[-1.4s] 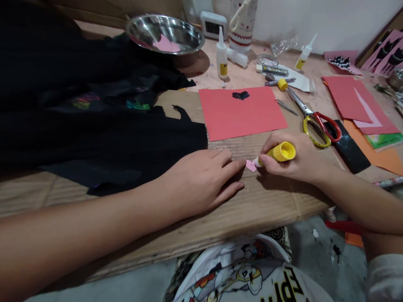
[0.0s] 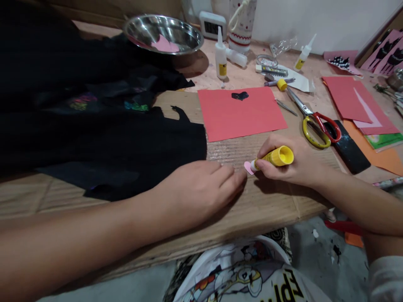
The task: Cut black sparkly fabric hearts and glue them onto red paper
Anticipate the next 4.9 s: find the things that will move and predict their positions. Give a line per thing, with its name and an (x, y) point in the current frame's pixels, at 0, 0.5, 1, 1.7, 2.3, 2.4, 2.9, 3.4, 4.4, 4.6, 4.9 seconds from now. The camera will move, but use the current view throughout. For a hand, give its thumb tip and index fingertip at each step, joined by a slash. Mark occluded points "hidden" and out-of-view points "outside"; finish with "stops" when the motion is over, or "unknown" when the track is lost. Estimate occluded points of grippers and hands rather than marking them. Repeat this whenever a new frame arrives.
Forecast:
yellow glue stick: (273, 159) (267, 159) (276, 152) (265, 157) (267, 160) (265, 159) (265, 161) (267, 159) (273, 159) (276, 157) (282, 156)
left hand: (240, 188)/(242, 176) (247, 199)/(250, 177) (247, 200)/(251, 176) (247, 199)/(250, 176) (246, 199)/(250, 176) (246, 199)/(251, 175) (246, 199)/(249, 177) (247, 199)/(251, 175) stops
right hand: (254, 163)/(261, 164) (248, 166)/(255, 164) (254, 156)/(260, 157) (247, 164)/(252, 160) (245, 167)/(253, 164) (245, 168)/(251, 163) (243, 169)/(250, 164) (247, 167)/(252, 162) (253, 163)/(262, 164) (255, 161)/(264, 163) (259, 158)/(267, 161)

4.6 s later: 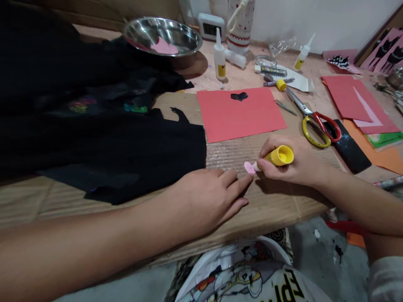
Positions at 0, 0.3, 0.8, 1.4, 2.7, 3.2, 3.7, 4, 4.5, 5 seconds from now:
yellow glue stick: (275, 158) (281, 156) (274, 158) (273, 157) (271, 157) (270, 156) (282, 154) (275, 158) (301, 93) (304, 93)
left hand: (246, 198)/(250, 175) (248, 198)/(251, 175) (248, 197)/(251, 174) (247, 197)/(251, 175) (245, 198)/(251, 175) (245, 198)/(250, 175) (247, 198)/(251, 174) (247, 197)/(251, 174) (245, 190)/(253, 171) (244, 179)/(241, 177)
right hand: (255, 162)/(263, 164) (258, 158)/(267, 161) (253, 160)/(264, 162) (252, 161)/(261, 163) (250, 160)/(258, 161) (249, 161)/(257, 163) (258, 154)/(264, 156) (253, 161)/(262, 164) (304, 99)/(297, 89) (305, 90)/(291, 97)

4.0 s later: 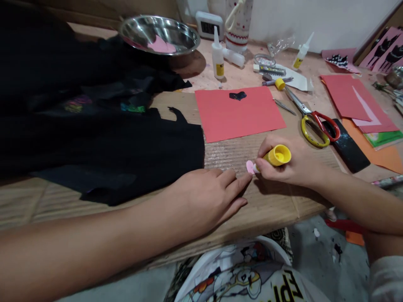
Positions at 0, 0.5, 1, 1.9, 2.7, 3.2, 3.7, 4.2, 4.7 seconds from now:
yellow glue stick: (274, 158) (302, 89) (307, 89) (292, 100) (283, 111) (282, 114) (280, 115) (281, 116) (286, 112)
black sparkly heart with pink backing: (251, 167) (252, 164) (247, 172) (254, 139) (212, 61) (209, 59) (240, 67) (242, 67) (240, 63)
left hand: (246, 197)/(250, 174) (244, 190)/(252, 170) (243, 179)/(240, 176) (249, 139)/(246, 143) (213, 101)/(214, 61) (211, 100)/(208, 59) (214, 85)/(234, 73) (231, 91)/(238, 74) (231, 88)/(239, 67)
right hand: (251, 160)/(261, 164) (303, 98)/(296, 87) (303, 89)/(289, 96) (285, 103)/(281, 109) (281, 113)/(275, 120) (279, 116)/(273, 121) (279, 115)/(268, 128) (284, 110)/(271, 126) (287, 107)/(272, 123)

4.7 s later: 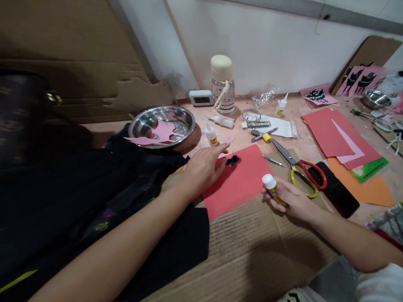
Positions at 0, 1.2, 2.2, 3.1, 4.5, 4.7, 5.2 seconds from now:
yellow glue stick: (273, 189) (251, 149) (228, 132) stops
yellow glue stick cap: (266, 138) hidden hidden (233, 115) (228, 120) (228, 124) (228, 124)
black sparkly heart with pink backing: (230, 140) (232, 137) (233, 156) (233, 155) (234, 157) (232, 156) (244, 168)
left hand: (225, 160)/(229, 145) (226, 160)/(230, 141) (228, 162)/(229, 162) (229, 162)/(228, 161) (229, 163)/(230, 163) (228, 162)/(228, 159) (239, 168)/(235, 168)
right hand: (274, 186)/(264, 193) (246, 143)/(251, 148) (241, 135)/(240, 123) (235, 117)/(236, 112) (236, 127)/(221, 109) (231, 116)/(226, 105) (255, 172)/(253, 167)

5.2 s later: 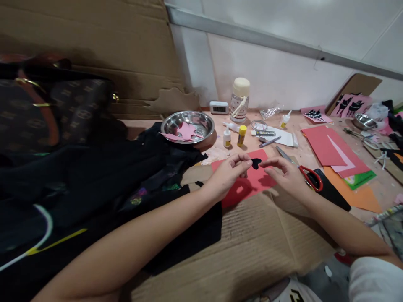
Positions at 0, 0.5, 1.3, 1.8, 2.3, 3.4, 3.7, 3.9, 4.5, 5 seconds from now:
black sparkly heart with pink backing: (256, 164) (261, 173) (269, 177) (262, 197) hidden (258, 191) (258, 191) (258, 191) (257, 190) (254, 189)
red paper sheet with a black heart: (245, 179) (245, 179) (252, 188) (259, 202) (252, 206) stops
left hand: (254, 162)/(248, 163) (260, 174)/(251, 173) (263, 246)/(254, 200) (254, 208)/(250, 203) (251, 189)/(248, 196) (256, 190)/(251, 195) (256, 191)/(250, 196) (256, 191)/(250, 196) (240, 207)/(247, 207) (235, 215)/(247, 211)
right hand: (264, 168)/(262, 165) (262, 178)/(262, 176) (272, 179)/(274, 178) (265, 194)/(267, 196) (264, 181)/(261, 177) (269, 199)/(262, 200) (267, 201)/(259, 200) (267, 200)/(259, 199) (262, 198)/(258, 197) (260, 195)/(255, 196)

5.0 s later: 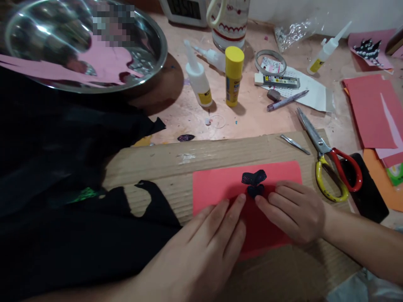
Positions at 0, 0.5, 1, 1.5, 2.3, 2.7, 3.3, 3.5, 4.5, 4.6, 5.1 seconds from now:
left hand: (220, 240)/(241, 222) (218, 236)/(243, 221) (227, 230)/(247, 217) (229, 230)/(246, 216) (229, 229)/(246, 217) (230, 229)/(245, 216) (232, 226)/(244, 215) (236, 227)/(246, 213) (235, 227)/(247, 213) stops
right hand: (266, 211)/(256, 205) (266, 208)/(257, 204) (266, 206)/(257, 204) (267, 207)/(258, 205) (267, 205)/(258, 202) (267, 204)/(257, 201) (266, 204)/(257, 201) (265, 203)/(259, 194) (266, 198)/(261, 191) stops

